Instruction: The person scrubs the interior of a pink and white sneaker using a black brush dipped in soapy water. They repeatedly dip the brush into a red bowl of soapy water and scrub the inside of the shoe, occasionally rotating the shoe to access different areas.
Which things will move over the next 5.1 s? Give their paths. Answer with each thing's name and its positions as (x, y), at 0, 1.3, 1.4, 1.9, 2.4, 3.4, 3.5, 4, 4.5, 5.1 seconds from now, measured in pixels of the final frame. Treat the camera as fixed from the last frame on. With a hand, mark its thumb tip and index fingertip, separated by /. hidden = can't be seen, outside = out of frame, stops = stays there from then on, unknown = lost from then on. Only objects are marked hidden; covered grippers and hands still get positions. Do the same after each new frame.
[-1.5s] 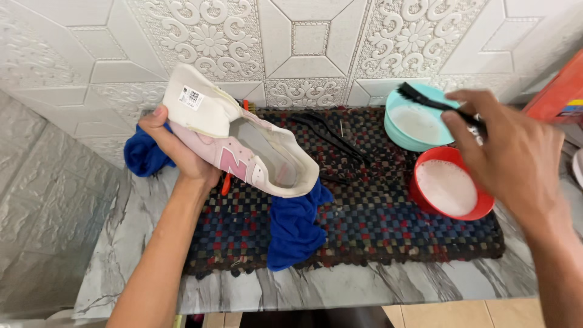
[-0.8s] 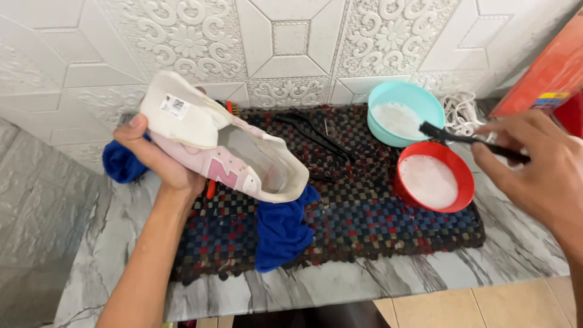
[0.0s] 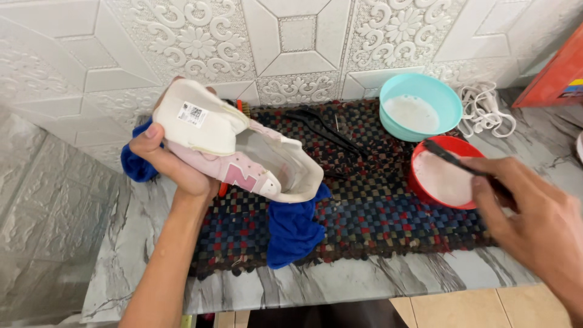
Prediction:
pink and white sneaker: (233, 149) (235, 163) (234, 165) (236, 169) (240, 160) (256, 159) (257, 160) (258, 164) (249, 161) (243, 153)
black scrubbing brush: (467, 169) (347, 179) (332, 200) (350, 178) (426, 104) (491, 152) (461, 158) (337, 200) (320, 174) (311, 162)
left hand: (150, 130)/(193, 109) (184, 162)/(209, 110) (184, 165)/(207, 112) (190, 175)/(215, 120) (187, 165)/(211, 111) (205, 174)/(218, 112) (204, 171)/(221, 118) (216, 175)/(230, 120) (199, 164)/(211, 120) (188, 156)/(200, 96)
right hand: (484, 185)/(469, 170) (354, 184)/(365, 191) (337, 210)/(349, 214) (353, 186)/(360, 184) (442, 113)/(424, 105) (512, 166)/(508, 158) (480, 180)/(466, 159) (341, 213)/(330, 206) (349, 204)/(330, 181) (323, 169)/(327, 175)

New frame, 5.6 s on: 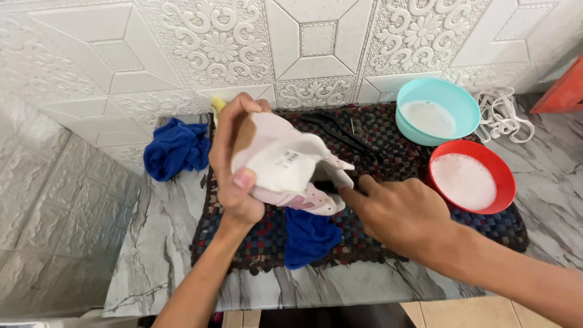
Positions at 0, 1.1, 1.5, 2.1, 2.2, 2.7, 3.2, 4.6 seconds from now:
pink and white sneaker: (290, 166) (275, 151) (280, 153) (284, 159) (287, 162) (273, 155) (268, 150) (275, 139)
black scrubbing brush: (348, 189) (493, 106) (507, 174) (360, 193) (355, 194) (335, 169) (337, 172) (458, 108)
left hand: (246, 176)/(263, 117) (214, 147)/(235, 100) (226, 150)/(242, 109) (240, 169)/(248, 116) (239, 176)/(252, 115) (232, 162)/(241, 115) (215, 144)/(229, 96) (209, 117)/(232, 80)
right hand: (369, 216)/(342, 188) (508, 115)/(503, 103) (523, 185)/(516, 167) (381, 207)/(369, 200) (355, 209)/(357, 203) (356, 174)/(345, 175) (352, 180)/(343, 181) (474, 118)/(464, 109)

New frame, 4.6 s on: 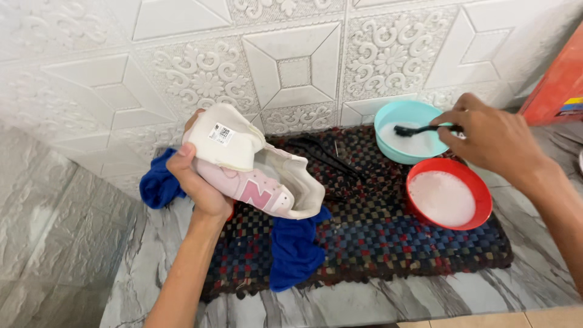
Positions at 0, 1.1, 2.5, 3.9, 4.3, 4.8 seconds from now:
black scrubbing brush: (429, 128) (487, 183) (338, 213) (472, 191) (472, 185) (327, 182)
left hand: (187, 152)/(211, 117) (196, 140)/(223, 126) (203, 156)/(216, 121) (194, 156)/(223, 140) (187, 158)/(209, 119) (197, 158)/(215, 129)
right hand: (444, 137)/(436, 129) (516, 199)/(506, 186) (331, 223)/(334, 220) (487, 206)/(483, 187) (495, 201)/(488, 186) (349, 183)/(330, 185)

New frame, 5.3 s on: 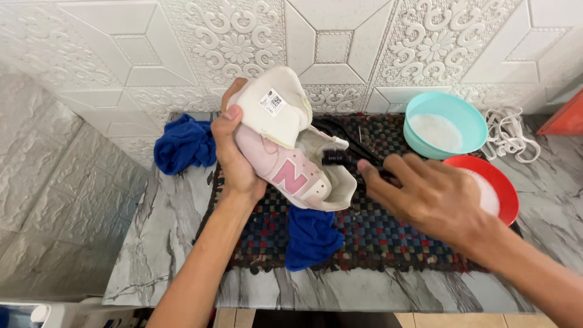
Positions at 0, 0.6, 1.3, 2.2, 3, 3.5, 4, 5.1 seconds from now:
pink and white sneaker: (287, 146) (284, 144) (279, 139) (280, 138) (280, 142) (285, 143) (289, 142) (299, 150)
black scrubbing brush: (362, 165) (363, 186) (324, 155) (321, 157) (431, 97) (464, 120) (521, 177) (377, 199)
left hand: (237, 115)/(253, 109) (229, 112)/(252, 88) (227, 101)/(240, 87) (230, 100)/(244, 85) (222, 111)/(235, 98) (225, 109)/(246, 111) (229, 113)/(254, 125) (249, 138)/(264, 94)
right hand: (366, 181)/(367, 173) (371, 193)/(369, 187) (325, 153)/(330, 142) (334, 151)/(339, 153) (413, 116)/(420, 114) (476, 131)/(465, 121) (534, 192)/(533, 183) (384, 212)/(382, 204)

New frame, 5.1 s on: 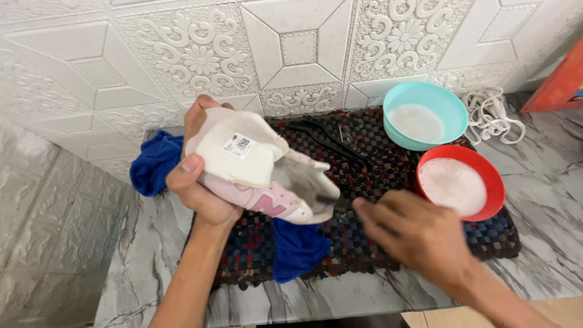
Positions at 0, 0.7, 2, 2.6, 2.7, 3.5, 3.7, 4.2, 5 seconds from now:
pink and white sneaker: (258, 169) (248, 161) (240, 161) stops
black scrubbing brush: (353, 205) (352, 206) (341, 211) (333, 219) (335, 217) (460, 105) (456, 108) (462, 104) (486, 184)
left hand: (198, 167)/(216, 115) (171, 142)/(207, 134) (162, 134)/(197, 122) (167, 129)/(211, 112) (167, 130)/(212, 112) (180, 126)/(225, 108) (181, 125)/(225, 105) (183, 130)/(227, 108) (176, 131)/(217, 104)
right hand: (362, 218)/(360, 210) (362, 224)/(361, 217) (356, 229)/(350, 223) (376, 227)/(342, 229) (372, 216)/(347, 211) (478, 116)/(464, 106) (472, 118)/(458, 109) (481, 118)/(473, 101) (510, 199)/(501, 182)

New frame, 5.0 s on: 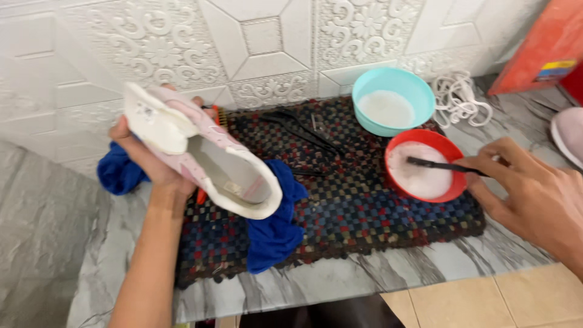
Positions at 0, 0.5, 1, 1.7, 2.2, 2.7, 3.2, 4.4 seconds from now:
black scrubbing brush: (448, 166) (431, 148) (318, 182) (296, 159) (291, 185) (327, 104) (378, 79) (424, 85)
left hand: (126, 125)/(172, 96) (119, 123)/(172, 103) (122, 123)/(174, 95) (122, 123)/(176, 96) (120, 121)/(173, 100) (125, 121)/(177, 108) (129, 118)/(176, 104) (131, 115)/(180, 104)
right hand: (469, 180)/(461, 164) (457, 158)/(450, 154) (325, 193)/(321, 185) (303, 166)/(302, 164) (301, 195)/(302, 193) (324, 121)/(320, 108) (393, 99)/(380, 78) (445, 99)/(433, 86)

